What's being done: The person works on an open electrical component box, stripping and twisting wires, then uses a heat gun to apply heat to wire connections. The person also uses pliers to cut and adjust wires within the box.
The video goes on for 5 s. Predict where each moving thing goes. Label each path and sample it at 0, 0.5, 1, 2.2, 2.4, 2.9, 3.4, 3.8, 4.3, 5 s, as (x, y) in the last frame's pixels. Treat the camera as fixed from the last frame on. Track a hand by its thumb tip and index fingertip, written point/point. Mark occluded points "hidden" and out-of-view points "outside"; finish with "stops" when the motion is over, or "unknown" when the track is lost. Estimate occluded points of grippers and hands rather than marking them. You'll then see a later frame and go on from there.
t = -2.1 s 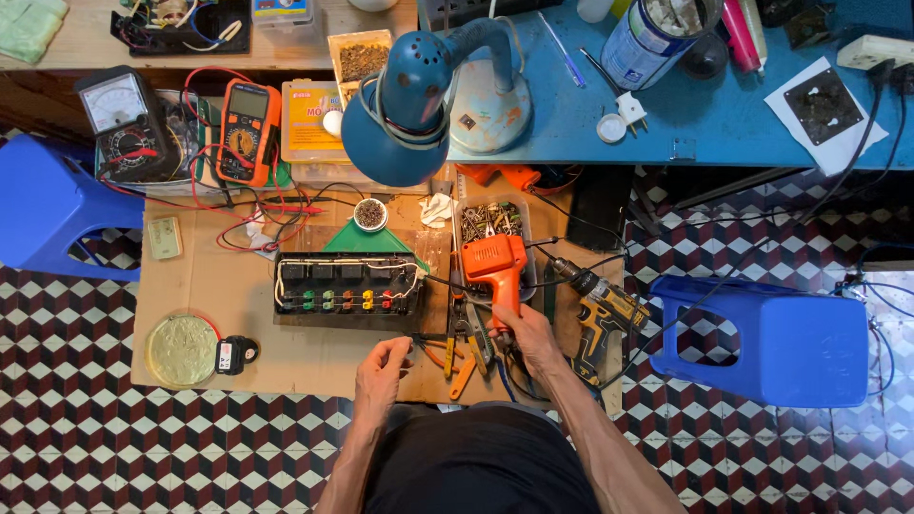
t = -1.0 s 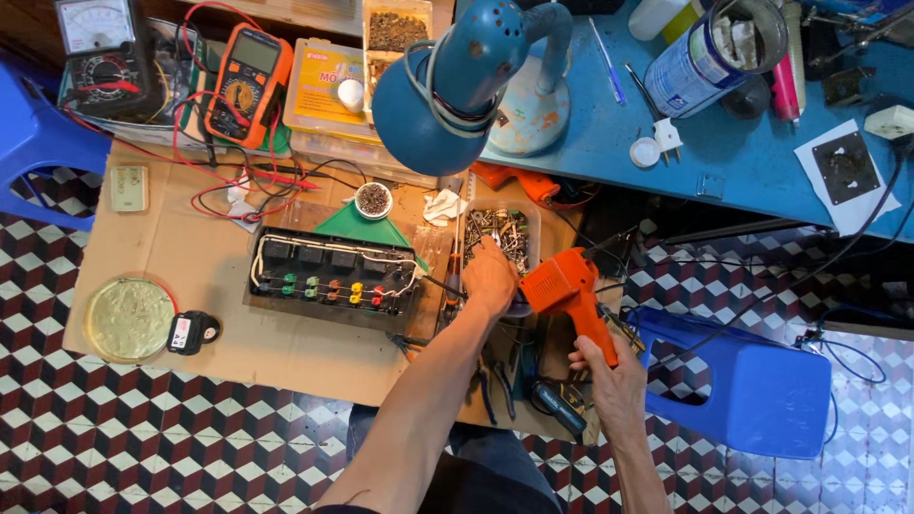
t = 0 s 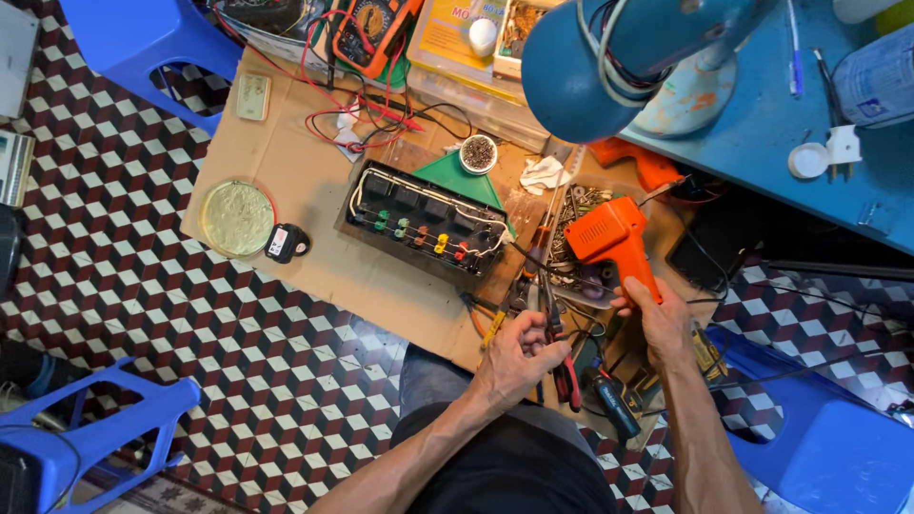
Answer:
orange soldering gun: (611, 237) (592, 225) stops
red-handled long-nose pliers: (558, 343) (521, 326) (502, 300) (480, 299) (489, 305) (514, 279) (530, 227) (530, 223) (514, 234) (519, 240)
left hand: (566, 347)/(557, 332) (525, 332)/(520, 320) (461, 282)/(466, 240) (460, 274)/(464, 241) (456, 275)/(468, 234) (459, 274)/(457, 241) (468, 271)/(456, 241) (470, 274)/(469, 244) stops
right hand: (630, 278)/(623, 279) (527, 341)/(510, 320) (494, 309)/(480, 313) (480, 299)/(468, 306) (487, 307)/(478, 315) (499, 284)/(502, 283) (512, 235)/(516, 240) (510, 237)/(517, 246) (499, 239)/(515, 238) (505, 249)/(511, 249)

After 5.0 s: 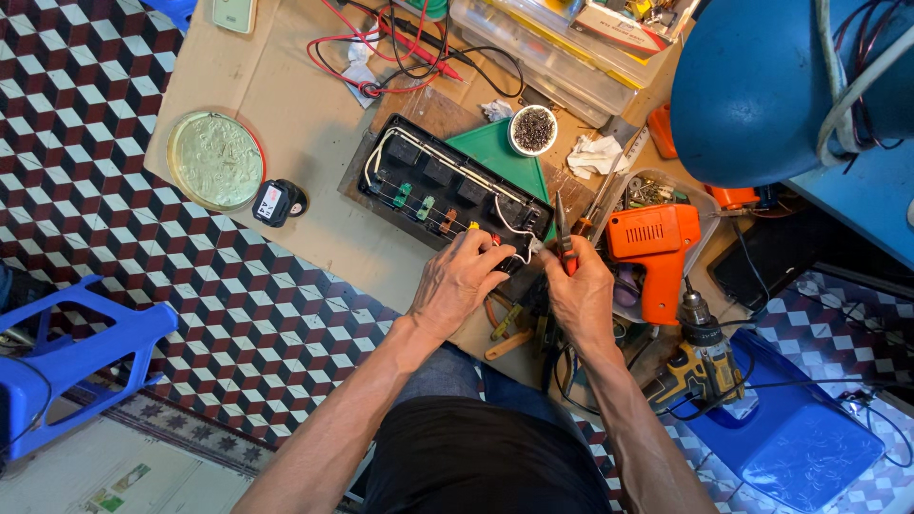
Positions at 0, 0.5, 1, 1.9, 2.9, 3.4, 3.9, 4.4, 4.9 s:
red-handled long-nose pliers: (566, 248) (550, 249) (546, 247) (567, 264) (507, 301) (504, 300) (502, 301) (500, 296) (499, 294)
left hand: (504, 281)/(511, 251) (502, 283)/(509, 252) (501, 284)/(508, 255) (499, 285)/(506, 254) (493, 279)/(499, 250) (492, 280)/(497, 244) (490, 279)/(497, 248) (488, 279)/(493, 247) (485, 276)/(490, 245)
right hand: (545, 253)/(551, 252) (541, 256)/(551, 255) (533, 253)/(544, 248) (545, 276)/(549, 276) (504, 296)/(476, 316) (501, 297)/(480, 314) (496, 292)/(475, 316) (498, 289)/(480, 301) (502, 287)/(479, 294)

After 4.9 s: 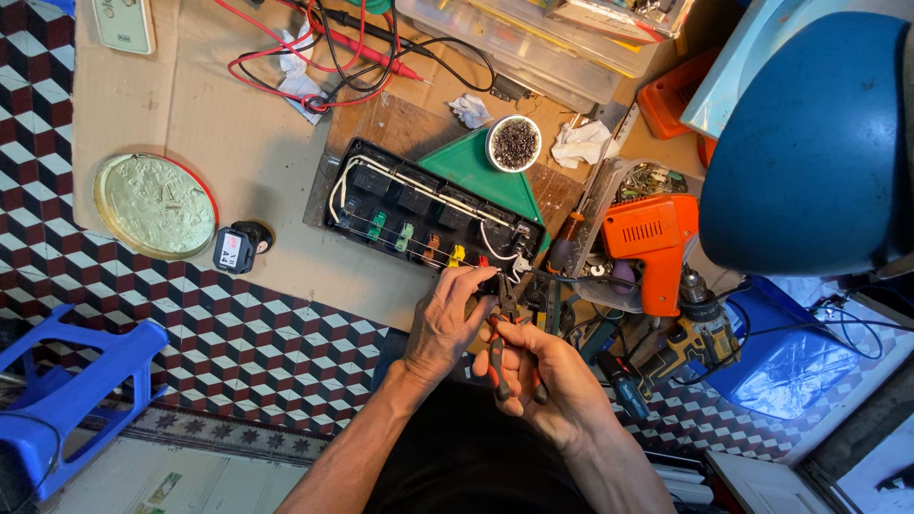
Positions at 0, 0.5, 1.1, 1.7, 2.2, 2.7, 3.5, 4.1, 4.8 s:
red-handled long-nose pliers: (510, 331) (510, 328) (505, 328) (508, 330) (507, 328) (504, 327) (511, 329) (560, 352) (548, 320)
right hand: (512, 322)/(488, 335) (508, 321)/(496, 337) (505, 321)/(483, 335) (510, 320)/(486, 335) (509, 320)/(497, 338) (508, 323)/(499, 341) (510, 319)/(504, 348) (562, 365)/(571, 372) (554, 332)/(558, 341)

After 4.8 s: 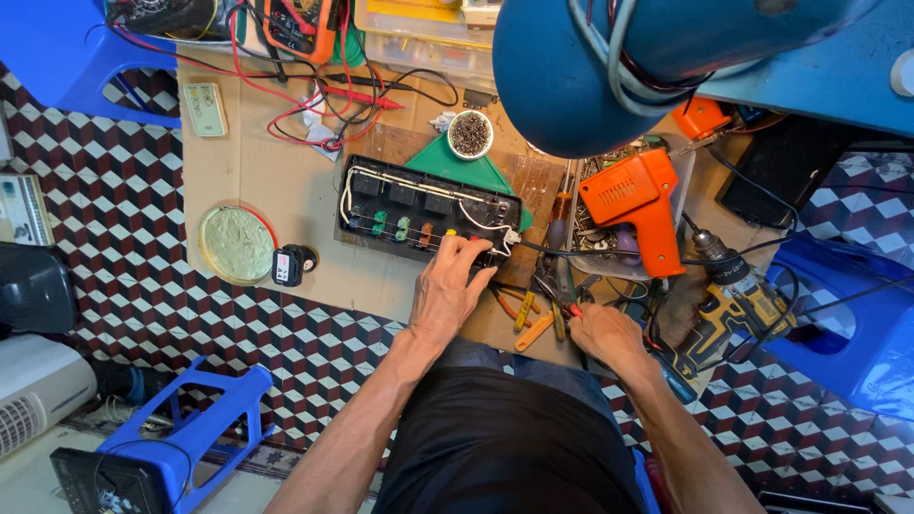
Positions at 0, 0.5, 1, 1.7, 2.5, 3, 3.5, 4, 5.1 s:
orange soldering gun: (634, 197) (634, 197) (648, 189) (724, 282) (622, 243) (580, 170) (568, 180) (568, 182) (575, 185)
red-handled long-nose pliers: (573, 308) (597, 299) stops
left hand: (489, 271)/(484, 243) (496, 274)/(493, 247) (499, 282)/(494, 258) (503, 264)/(494, 243) (485, 267)/(472, 225) (365, 299)/(355, 277) (356, 274)/(349, 260) (354, 278)/(350, 269) (313, 197)/(327, 204)
right hand: (581, 319)/(589, 330) (639, 291)/(646, 279) (647, 232)/(693, 194) (663, 337)/(659, 269) (539, 262)/(555, 240) (517, 199)/(528, 193) (515, 211)/(531, 190) (520, 213)/(535, 197) (512, 211)/(529, 208)

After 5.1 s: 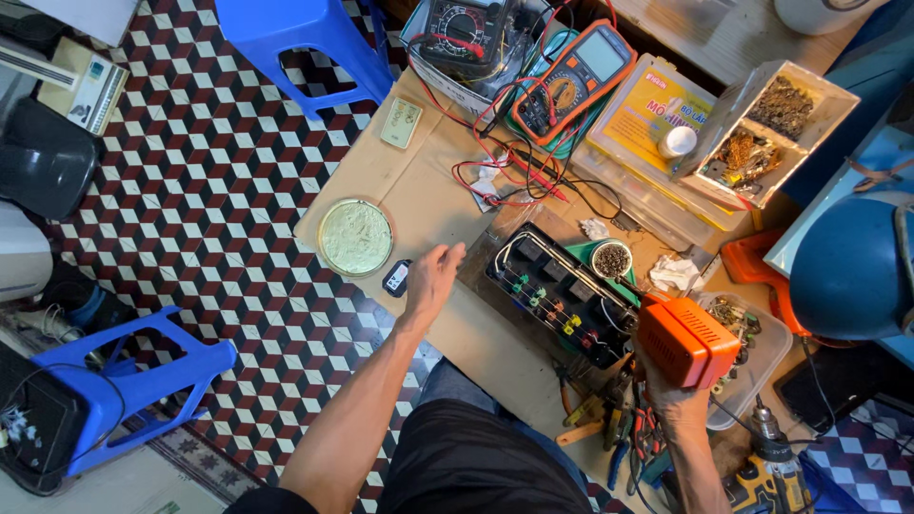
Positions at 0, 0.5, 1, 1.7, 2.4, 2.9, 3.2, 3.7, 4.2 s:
orange soldering gun: (683, 343) (683, 344) (682, 340) (677, 346) (681, 349) (687, 456) (667, 459) (657, 451) (662, 448)
thin piece of solder wire: hidden (489, 226) (474, 299) (536, 318) (605, 338) (614, 348) (616, 351) (611, 347) (609, 347)
left hand: (461, 247)/(457, 256) (478, 236)/(486, 244) (448, 281)/(453, 278) (517, 307)/(521, 310) (587, 332)/(579, 334) (605, 339)/(601, 334) (607, 342)/(597, 336) stops
right hand: (637, 340)/(645, 343) (635, 342)/(642, 347) (636, 345)/(641, 343) (630, 342)/(638, 342) (636, 344)/(637, 344) (642, 439)/(636, 435) (621, 440)/(617, 437) (615, 434)/(610, 433) (619, 431)/(614, 427)

